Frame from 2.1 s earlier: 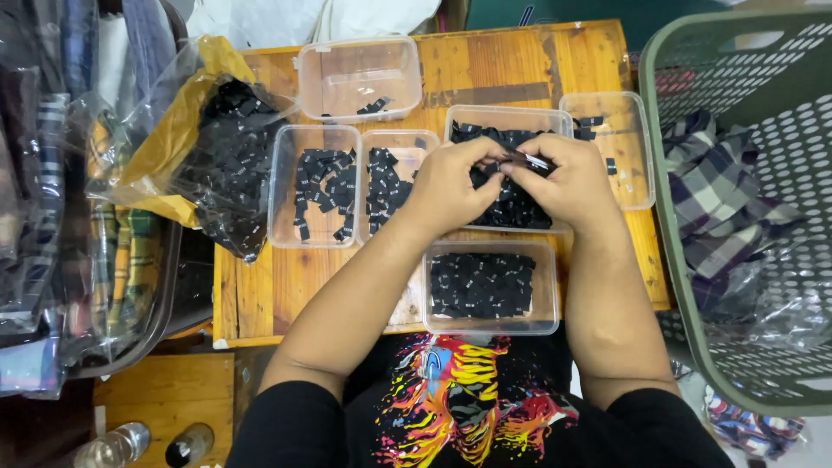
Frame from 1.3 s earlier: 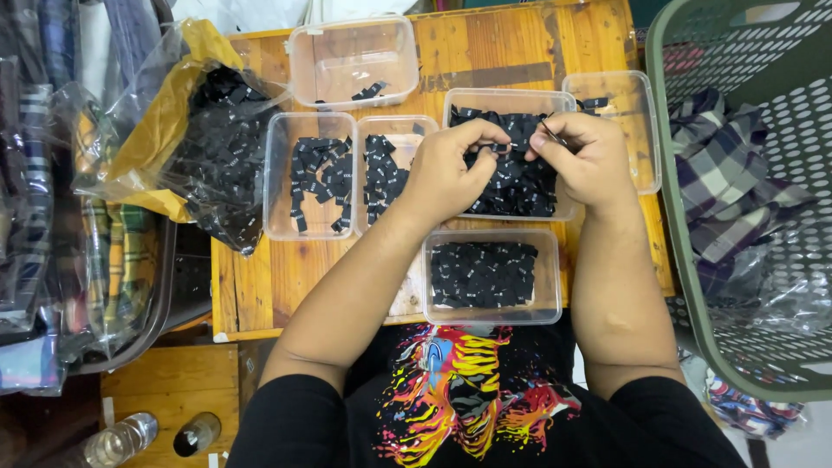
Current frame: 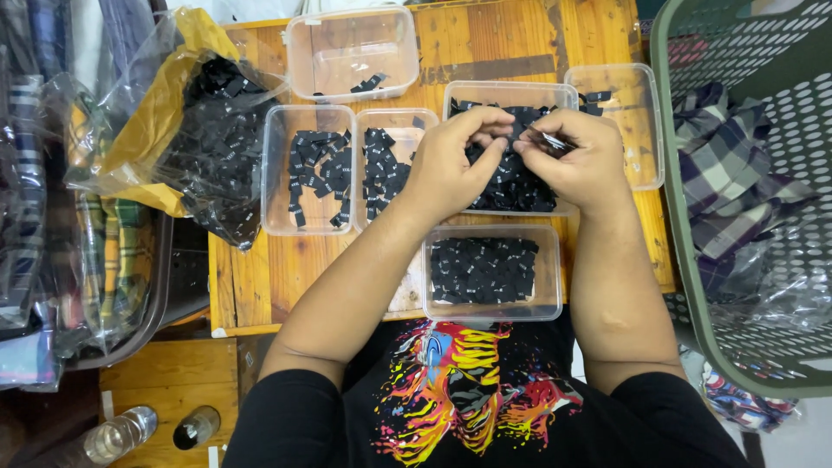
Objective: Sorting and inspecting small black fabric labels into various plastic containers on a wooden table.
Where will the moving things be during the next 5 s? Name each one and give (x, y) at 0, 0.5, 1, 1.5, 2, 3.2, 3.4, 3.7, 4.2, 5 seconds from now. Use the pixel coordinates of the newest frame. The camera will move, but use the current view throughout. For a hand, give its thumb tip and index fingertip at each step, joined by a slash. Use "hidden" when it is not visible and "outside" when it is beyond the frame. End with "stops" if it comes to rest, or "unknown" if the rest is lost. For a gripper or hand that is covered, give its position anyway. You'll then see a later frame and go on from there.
black thread snips: (550, 142) (548, 144) (547, 145) (559, 141) (549, 144) (551, 144) (553, 141) (552, 142) (592, 123) (541, 134)
small black fabric label: (512, 138) (517, 140) (510, 140) (517, 135) (513, 141) (515, 142) (517, 144) (517, 144) (509, 140) (395, 163)
left hand: (502, 140)/(515, 122) (512, 141)/(514, 136) (504, 142)/(514, 115) (503, 139)/(505, 105) (499, 138)/(503, 107) (502, 141)/(515, 137) (508, 148)/(514, 149) (511, 151)/(511, 156) (504, 142)/(505, 151) (387, 162)/(388, 171)
right hand: (520, 139)/(525, 137) (518, 145)/(524, 143) (517, 145)/(520, 143) (528, 129)/(522, 139) (521, 145)/(528, 142) (525, 147)/(527, 140) (526, 142)/(529, 135) (525, 142)/(527, 137) (563, 109)/(561, 112) (532, 136)/(529, 119)

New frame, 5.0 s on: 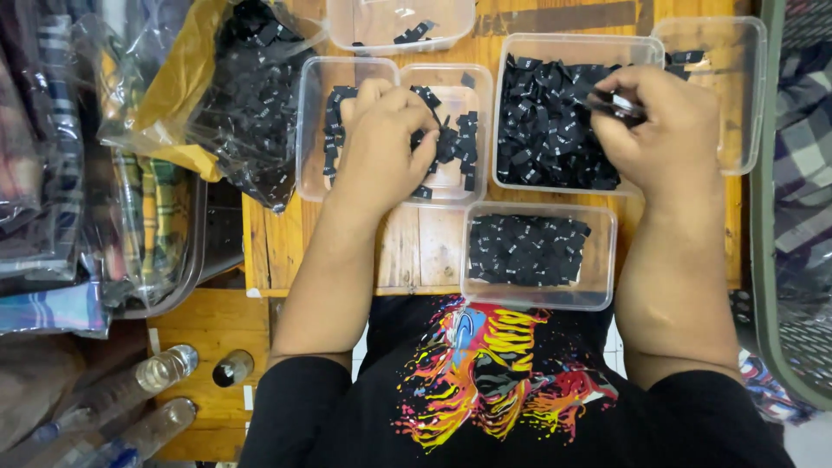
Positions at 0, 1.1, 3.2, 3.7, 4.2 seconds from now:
black thread snips: (616, 104) (703, 97) hidden hidden hidden
small black fabric label: hidden (295, 59) (519, 125) (521, 132) (526, 176)
left hand: (434, 129)/(433, 139) (300, 73)/(293, 74) (507, 122)/(508, 131) (512, 134)/(505, 133) (516, 167)/(517, 184)
right hand: (604, 106)/(603, 85) (676, 70)/(667, 72) unknown

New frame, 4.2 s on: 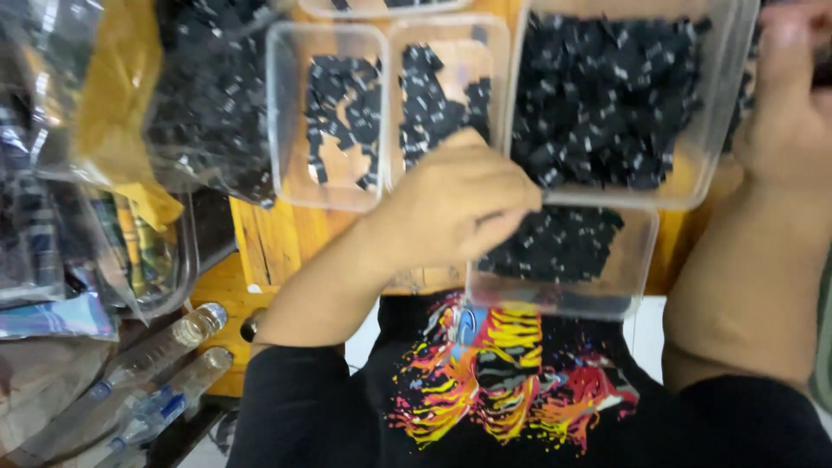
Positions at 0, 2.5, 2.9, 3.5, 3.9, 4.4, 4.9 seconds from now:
black thread snips: hidden (741, 122) (742, 127) (736, 136) (741, 137) (766, 119) (740, 132)
nearly empty clear plastic container: (383, 5) (383, 5) (383, 5) outside outside (496, 123) (531, 129)
left hand: (528, 195)/(529, 212) (431, 68)/(419, 85) unknown
right hand: (782, 26)/(766, 27) (662, 113)/(692, 108) (660, 106)/(670, 95) (659, 97)/(663, 100) (679, 92)/(666, 99) (674, 130)/(659, 114) (644, 128)/(645, 115)

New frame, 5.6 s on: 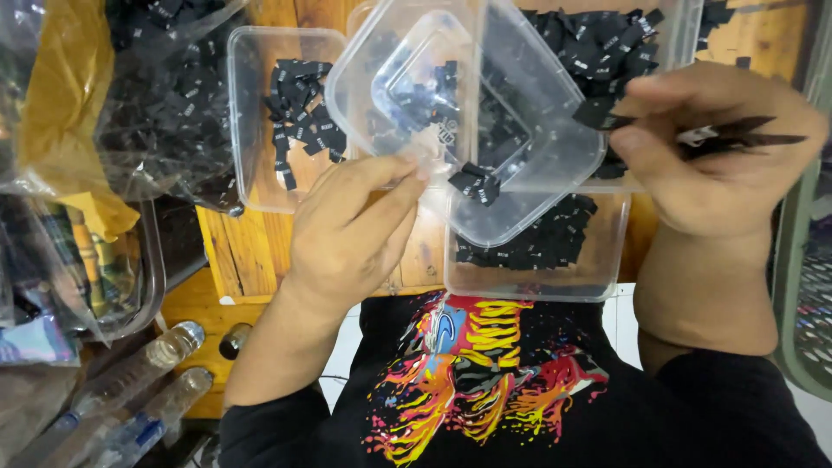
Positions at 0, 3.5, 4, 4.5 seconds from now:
left hand: (413, 186)/(420, 178) (305, 155)/(316, 145) (302, 156)/(307, 120) (296, 160)/(302, 119)

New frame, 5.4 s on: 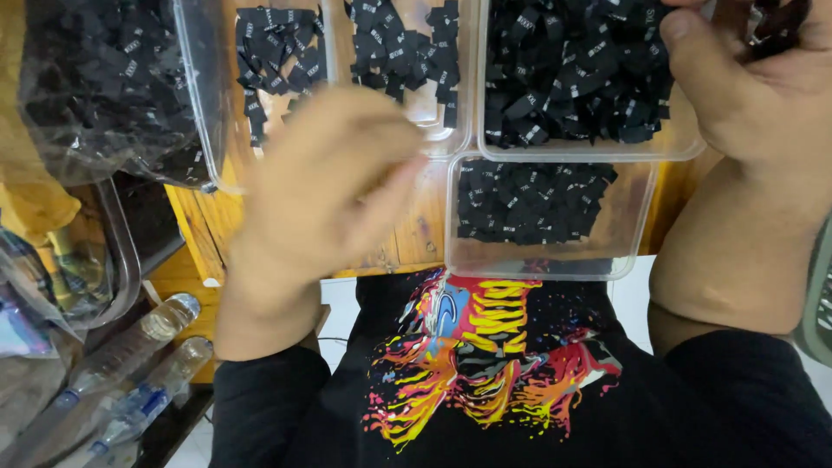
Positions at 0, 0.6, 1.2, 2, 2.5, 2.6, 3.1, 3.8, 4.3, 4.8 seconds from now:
black thread snips: (770, 26) (732, 47) (563, 123) (621, 107) (643, 162) (634, 177) (643, 174) (670, 137) (641, 158) (585, 174)
left hand: (414, 153)/(416, 134) (449, 138)/(453, 132) (460, 146)/(481, 123) (489, 199)/(506, 177) (492, 216)/(499, 216) (489, 206)/(492, 206) (403, 115)/(403, 102) (514, 214)/(526, 200) (510, 179)/(523, 170) (428, 100)/(429, 52)
right hand: (678, 12)/outside (659, 21)/(661, 3) (572, 126)/(532, 77) (580, 84)/(557, 77) (578, 109)/(550, 118) (566, 124)/(544, 129) (540, 186)/(549, 122) (602, 85)/(581, 68) (578, 111)/(566, 82) (587, 137)/(543, 114)

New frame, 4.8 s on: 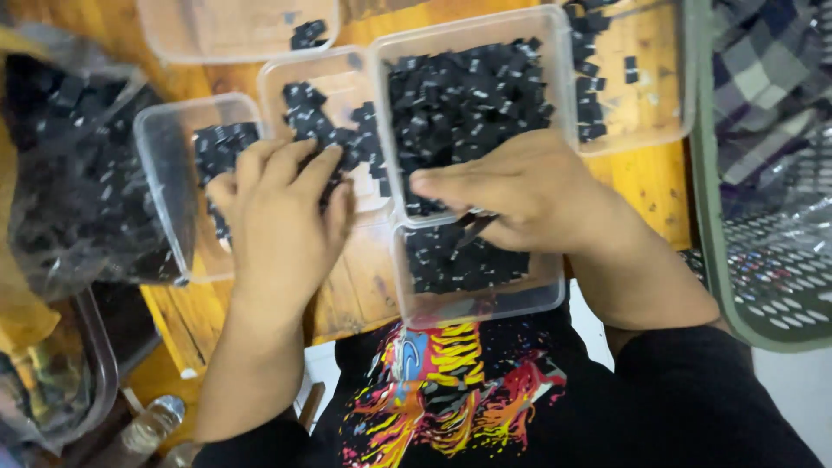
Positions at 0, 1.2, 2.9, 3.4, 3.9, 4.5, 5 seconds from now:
black thread snips: (473, 224) (471, 253) (660, 28) (599, 46) (670, 35) (667, 41) (656, 31)
left hand: (347, 185)/(341, 151) (424, 215)/(404, 202) (445, 208)/(440, 212) (440, 215)/(438, 221) (438, 216)/(436, 219) (441, 216)/(438, 222) (438, 223)/(437, 226)
right hand: (475, 194)/(424, 187) (491, 231)/(421, 198) (643, 39)/(652, 12) (598, 86)/(593, 31) (633, 48)/(656, 28) (670, 62)/(667, 14) (647, 47)/(646, 10)

